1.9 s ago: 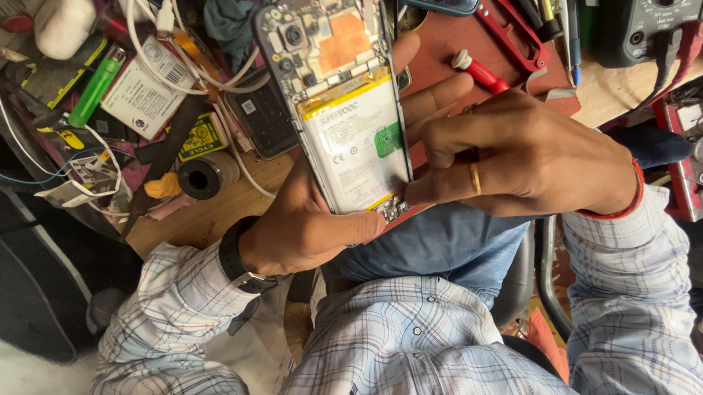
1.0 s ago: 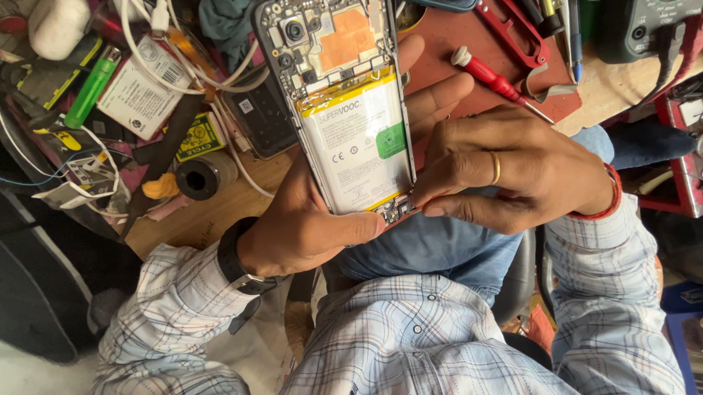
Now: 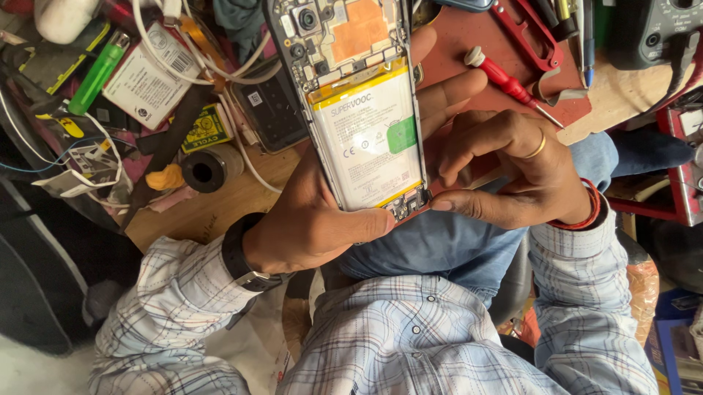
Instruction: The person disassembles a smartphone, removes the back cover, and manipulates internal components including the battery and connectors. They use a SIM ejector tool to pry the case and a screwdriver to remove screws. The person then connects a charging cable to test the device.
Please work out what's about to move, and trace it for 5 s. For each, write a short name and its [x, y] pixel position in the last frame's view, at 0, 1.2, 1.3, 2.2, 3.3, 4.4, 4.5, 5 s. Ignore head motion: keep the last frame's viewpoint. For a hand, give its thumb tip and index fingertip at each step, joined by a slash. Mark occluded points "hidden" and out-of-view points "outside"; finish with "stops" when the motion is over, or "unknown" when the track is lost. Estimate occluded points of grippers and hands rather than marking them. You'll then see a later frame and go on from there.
opened smartphone with exposed battery: [356, 103] [341, 177] [350, 197] [353, 193] [326, 117] [316, 121] [320, 119] [327, 107]
left hand: [396, 219]/[413, 31] [364, 251]/[414, 132] [376, 257]/[426, 143] [375, 248]/[410, 138] [390, 223]/[377, 37] [367, 229]/[369, 62] [362, 221]/[374, 60] [365, 204]/[389, 56]
right hand: [443, 201]/[460, 164] [426, 219]/[432, 195] [428, 220]/[432, 190] [428, 217]/[432, 189] [434, 197]/[433, 191] [426, 203]/[455, 222] [427, 198]/[446, 215] [400, 214]/[425, 195]

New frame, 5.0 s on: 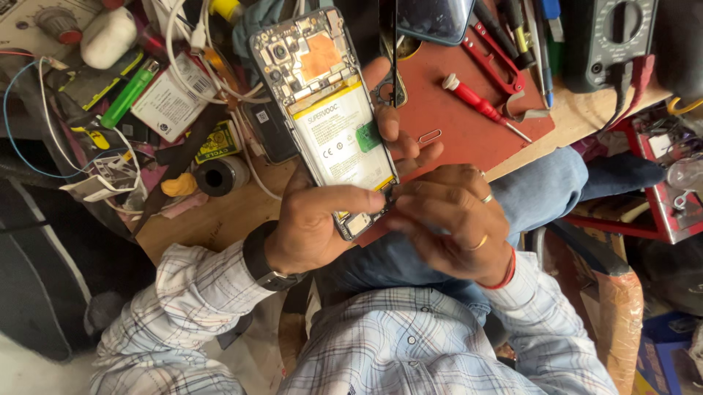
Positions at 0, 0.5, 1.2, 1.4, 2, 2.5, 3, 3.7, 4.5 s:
opened smartphone with exposed battery: [325, 121] [348, 130] stops
left hand: [357, 201]/[377, 79] [334, 128]/[328, 52] [369, 154]/[334, 99] [370, 155]/[331, 106] [374, 154]/[332, 106] [377, 153]/[332, 103] [377, 153]/[332, 103] [378, 152]/[330, 100] [378, 148]/[331, 92]
right hand: [390, 219]/[411, 198] [380, 216]/[385, 173] [391, 168]/[390, 145] [395, 173]/[397, 147] [397, 172]/[396, 145] [398, 171]/[398, 148] [396, 171]/[397, 148] [394, 169]/[397, 145] [396, 165]/[399, 143]

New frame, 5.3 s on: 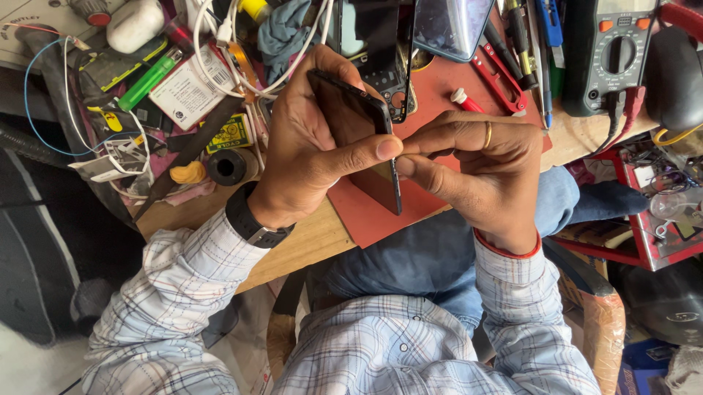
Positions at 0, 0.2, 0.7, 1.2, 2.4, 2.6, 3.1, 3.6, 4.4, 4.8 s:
left hand: [390, 150]/[349, 94] [390, 149]/[349, 94] [388, 150]/[347, 94] [392, 149]/[351, 91] [394, 148]/[353, 91] [394, 147]/[353, 93] [393, 149]/[354, 93] [395, 149]/[354, 93] [399, 152]/[359, 98] [388, 124]/[352, 78]

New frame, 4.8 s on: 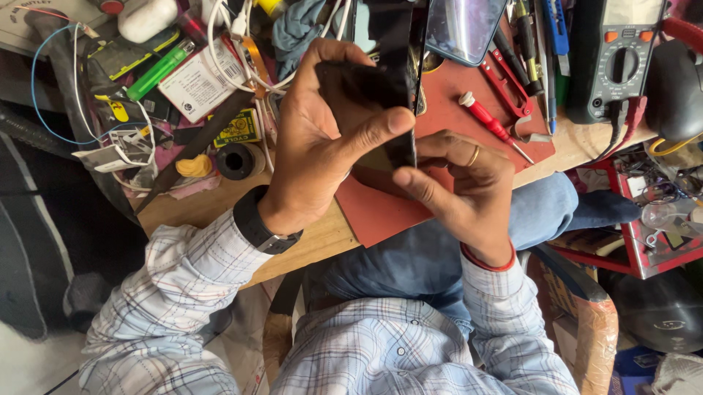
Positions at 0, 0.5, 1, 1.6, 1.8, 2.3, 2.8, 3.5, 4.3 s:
opened smartphone with exposed battery: [371, 123] [360, 135] [348, 182] [343, 192] [342, 193] [336, 185] [338, 164] [346, 149] [368, 152]
left hand: [402, 123]/[367, 76] [364, 174]/[368, 56] [323, 243]/[377, 121] [314, 246]/[332, 161] [313, 253]/[332, 163] [304, 234]/[330, 124] [288, 216]/[352, 53] [321, 141]/[368, 65] [332, 176]/[396, 82]
right hand: [402, 176]/[409, 155] [379, 197]/[402, 174] [366, 231]/[382, 221] [361, 241]/[379, 233] [361, 243]/[379, 233] [344, 268]/[380, 210] [355, 260]/[396, 165] [350, 219]/[412, 160] [359, 224]/[428, 174]

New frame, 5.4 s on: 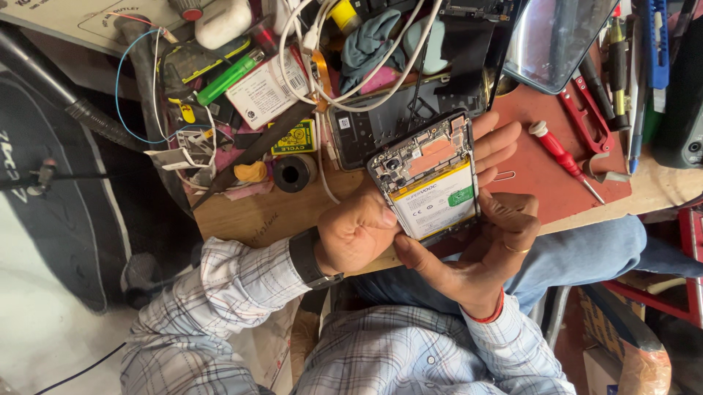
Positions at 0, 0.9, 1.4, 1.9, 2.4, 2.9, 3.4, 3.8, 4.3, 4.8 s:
opened smartphone with exposed battery: [429, 184] [427, 183] [422, 184] [386, 160] [378, 161] [345, 144] stops
black phone mid-frame: [467, 53] [467, 53] [467, 53] [467, 53] [468, 54] [496, 69] [465, 87] stops
left hand: [388, 209]/[481, 117] [421, 221]/[479, 118] [417, 217]/[467, 116] [365, 183]/[423, 99] [379, 168]/[412, 91] [400, 142]/[377, 74] [414, 152]/[391, 84] stops
right hand: [405, 243]/[488, 207] [404, 249]/[482, 205] [402, 249]/[472, 202] [502, 150]/[529, 139] [498, 92]/[511, 85] [529, 115]/[536, 111] [509, 132]/[523, 126] stops

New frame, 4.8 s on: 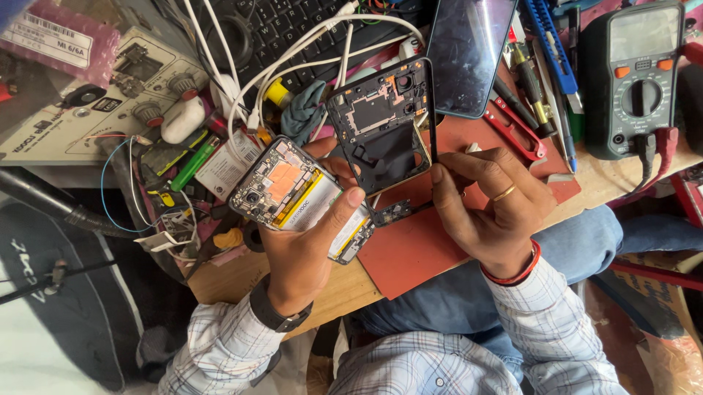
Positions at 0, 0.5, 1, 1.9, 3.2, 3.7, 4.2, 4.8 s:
opened smartphone with exposed battery: [302, 201] [303, 201] [302, 205] [299, 203] [306, 209] [331, 215] [330, 220] [351, 230]
black phone mid-frame: [387, 136] [388, 137] [386, 136] [386, 135] [349, 184] [410, 110] [385, 113] [378, 127]
left hand: [358, 196]/[325, 141] [359, 197]/[325, 145] [359, 200]/[328, 149] [356, 198]/[323, 146] [360, 203]/[354, 159] [350, 235]/[366, 154] [274, 211]/[373, 162] [361, 225]/[384, 194]
right hand: [444, 163]/[450, 157] [444, 161]/[450, 156] [439, 155]/[447, 154] [443, 165]/[447, 163] [377, 247]/[391, 236] [425, 166]/[427, 153] [420, 176]/[405, 153] [398, 201]/[410, 176]

